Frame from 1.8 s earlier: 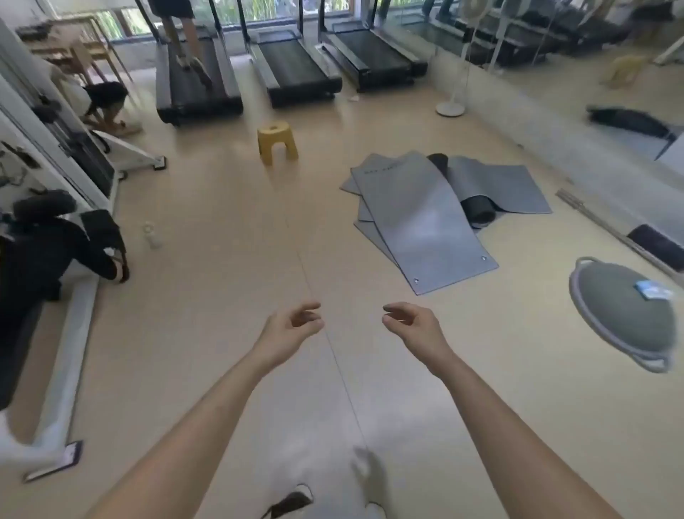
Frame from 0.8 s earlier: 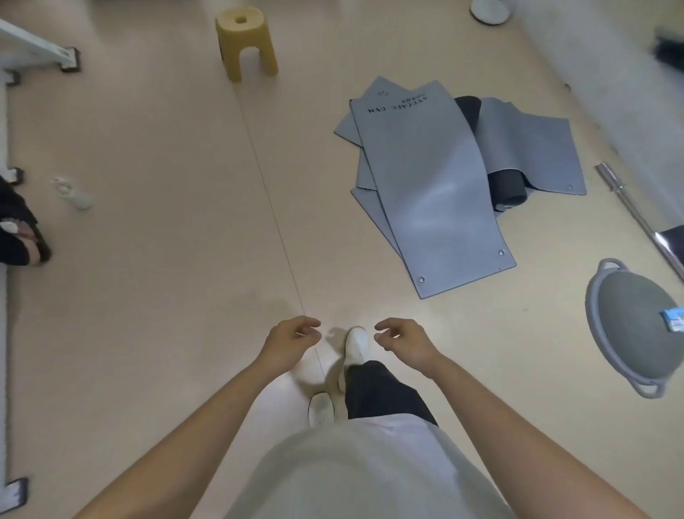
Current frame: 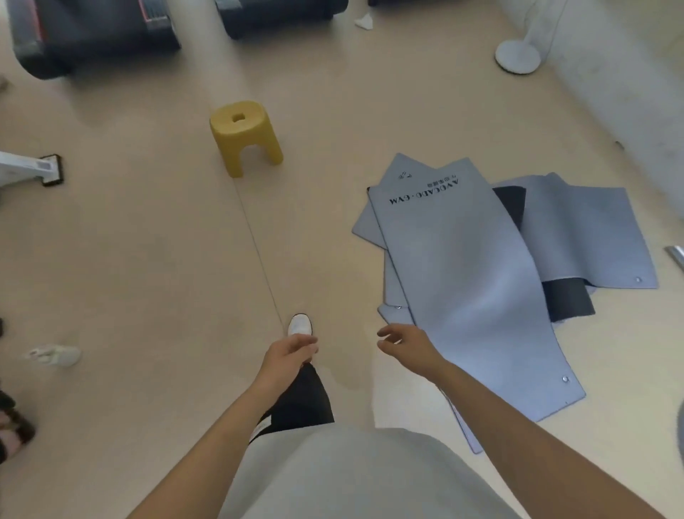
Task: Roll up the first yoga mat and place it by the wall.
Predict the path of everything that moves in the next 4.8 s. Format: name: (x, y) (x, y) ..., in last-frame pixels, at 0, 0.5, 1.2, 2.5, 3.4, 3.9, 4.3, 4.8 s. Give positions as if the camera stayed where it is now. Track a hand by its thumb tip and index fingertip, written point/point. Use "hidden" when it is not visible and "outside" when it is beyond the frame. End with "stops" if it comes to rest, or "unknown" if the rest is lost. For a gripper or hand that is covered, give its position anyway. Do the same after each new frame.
blue-grey yoga mat with black underside: (473, 294) (473, 294) (473, 294) (407, 204) (384, 188) (357, 173) (355, 195) (347, 184)
left hand: (313, 351)/(319, 345) (296, 144)/(300, 145) (379, 69)/(378, 76) (377, 183)/(377, 185) (361, 181)/(362, 185) (333, 169)/(334, 173) (336, 170)/(342, 176) (328, 172)/(332, 165)
right hand: (379, 345)/(378, 339) (353, 168)/(354, 169) (395, 102)/(398, 109) (371, 191)/(372, 192) (338, 197)/(341, 199) (322, 177)/(326, 180) (312, 185)/(314, 189) (311, 184)/(311, 189)

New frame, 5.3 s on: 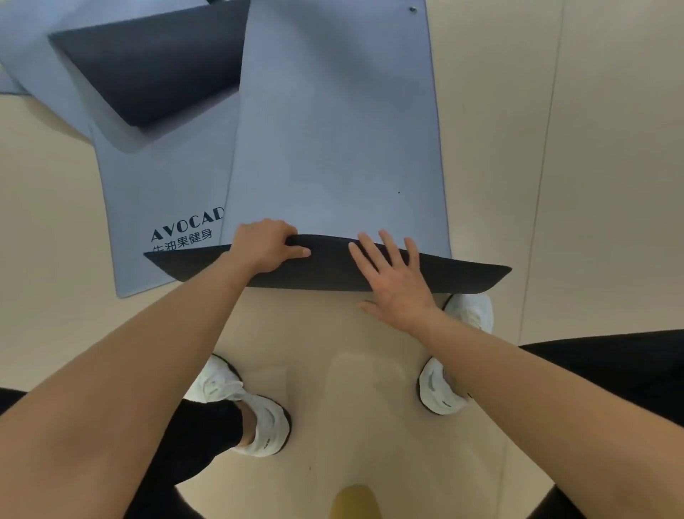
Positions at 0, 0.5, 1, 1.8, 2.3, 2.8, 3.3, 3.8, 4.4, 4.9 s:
blue-grey yoga mat with black underside: (337, 150) (332, 210) (334, 239) (323, 245) (324, 247) (325, 241) (327, 213) (333, 222) (335, 237) (331, 225)
left hand: (309, 247)/(283, 249) (318, 281)/(301, 240) (319, 306)/(307, 260) (309, 300)/(286, 292) (303, 320)/(299, 279) (311, 274)/(310, 248) (308, 271)/(304, 227) (309, 267)/(302, 257) (319, 288)/(312, 269) (329, 281)/(305, 241)
right hand: (357, 303)/(356, 242) (347, 294)/(347, 238) (345, 300)/(350, 269) (341, 296)/(367, 283) (329, 277)/(358, 274) (348, 303)/(358, 259) (345, 251)/(355, 231) (353, 286)/(363, 236) (348, 287)/(358, 252) (340, 239)/(354, 229)

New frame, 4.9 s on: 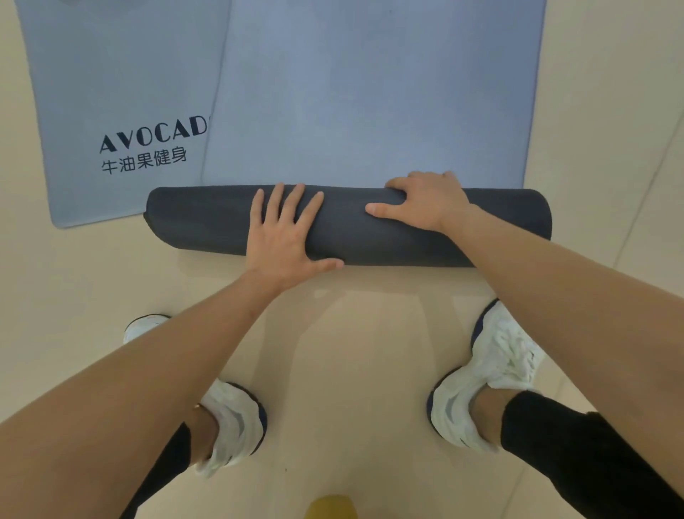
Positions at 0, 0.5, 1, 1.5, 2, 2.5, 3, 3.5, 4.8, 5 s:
blue-grey yoga mat with black underside: (358, 177) (358, 154) (358, 142) (318, 210) (292, 288) (282, 268) (281, 236) (281, 196) (288, 285) (290, 304)
left hand: (342, 261)/(316, 194) (342, 198)/(322, 160) (327, 207)/(321, 152) (278, 310)/(270, 258) (270, 388)/(264, 336) (250, 317)/(233, 282) (273, 312)/(237, 254) (244, 241)/(224, 204) (257, 356)/(253, 290) (259, 370)/(246, 297)
right hand: (368, 202)/(389, 186) (373, 239)/(386, 168) (372, 200)/(382, 153) (329, 301)/(336, 251) (316, 369)/(332, 305) (305, 352)/(310, 275) (292, 278)/(308, 228) (316, 270)/(305, 194) (311, 339)/(308, 274) (313, 348)/(308, 280)

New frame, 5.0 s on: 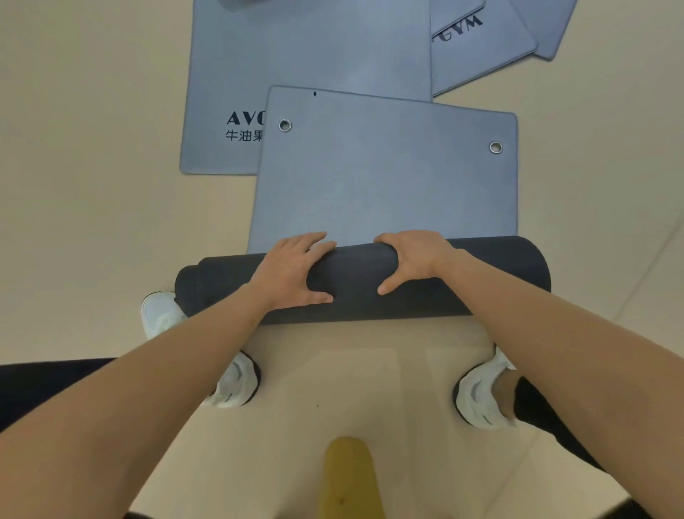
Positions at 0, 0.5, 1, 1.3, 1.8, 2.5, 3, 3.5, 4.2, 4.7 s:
blue-grey yoga mat with black underside: (363, 257) (365, 231) (362, 200) (361, 176) (358, 154) (369, 239) (373, 221) (374, 196) (393, 155) (414, 139)
left hand: (331, 300)/(330, 245) (331, 291)/(334, 234) (323, 213)/(313, 187) (321, 240)/(318, 168) (320, 199)/(317, 120) (322, 270)/(320, 214) (268, 260)/(240, 208) (240, 213)/(173, 220) (267, 153)/(224, 151) (296, 158)/(257, 136)
right hand: (376, 292)/(376, 245) (369, 243)/(381, 209) (367, 235)/(370, 192) (364, 167)/(380, 135) (355, 188)/(356, 116) (359, 263)/(357, 207) (348, 208)/(370, 168) (305, 257)/(285, 201) (301, 195)/(307, 124) (301, 146)/(317, 98)

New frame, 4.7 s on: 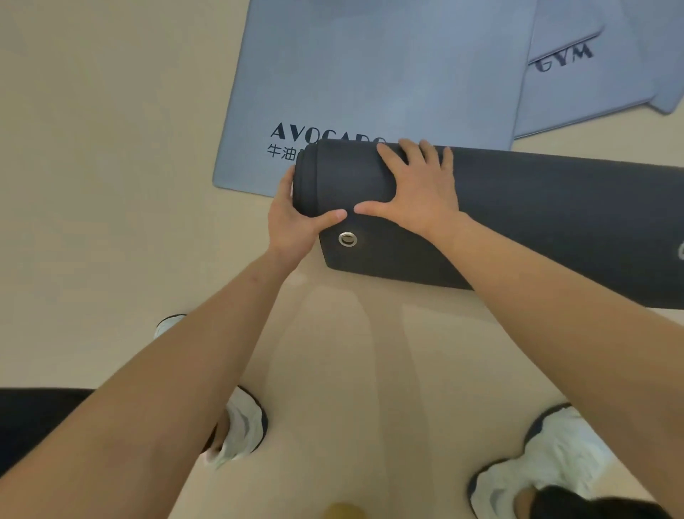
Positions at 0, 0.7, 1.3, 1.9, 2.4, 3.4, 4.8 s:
blue-grey yoga mat with black underside: (492, 219) (502, 233) (577, 227) (615, 226) (476, 106) outside outside

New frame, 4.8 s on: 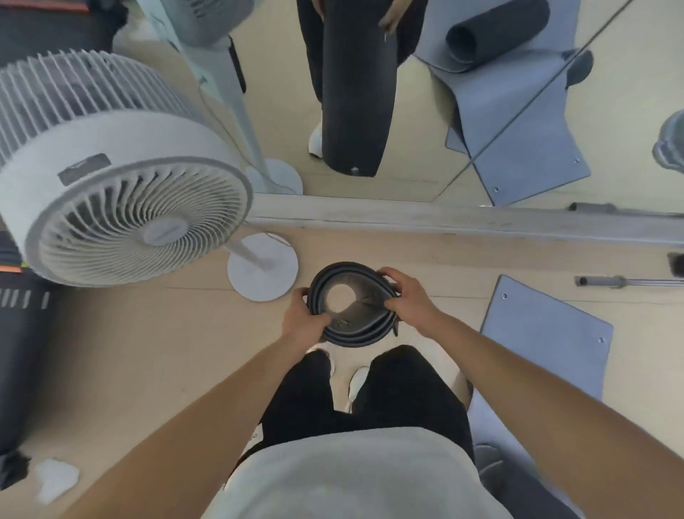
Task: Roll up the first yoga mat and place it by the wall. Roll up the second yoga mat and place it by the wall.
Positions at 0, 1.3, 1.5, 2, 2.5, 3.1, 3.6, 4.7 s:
blue-grey yoga mat with black underside: (353, 304) (327, 223) (324, 222) (317, 220) (317, 220) (317, 220) hidden hidden
blue-grey yoga mat with curled end: (513, 492) (513, 492) (513, 492) (513, 492) (513, 492) (513, 492) (513, 492) (423, 518)
left hand: (329, 319)/(313, 294) (310, 218)/(302, 230) (305, 227)/(301, 235) (344, 283)/(346, 287) (415, 385)/(418, 386) outside outside outside
right hand: (389, 307)/(375, 275) (338, 207)/(349, 205) (341, 214)/(348, 209) (396, 299)/(398, 291) (450, 468)/(453, 456) outside outside outside

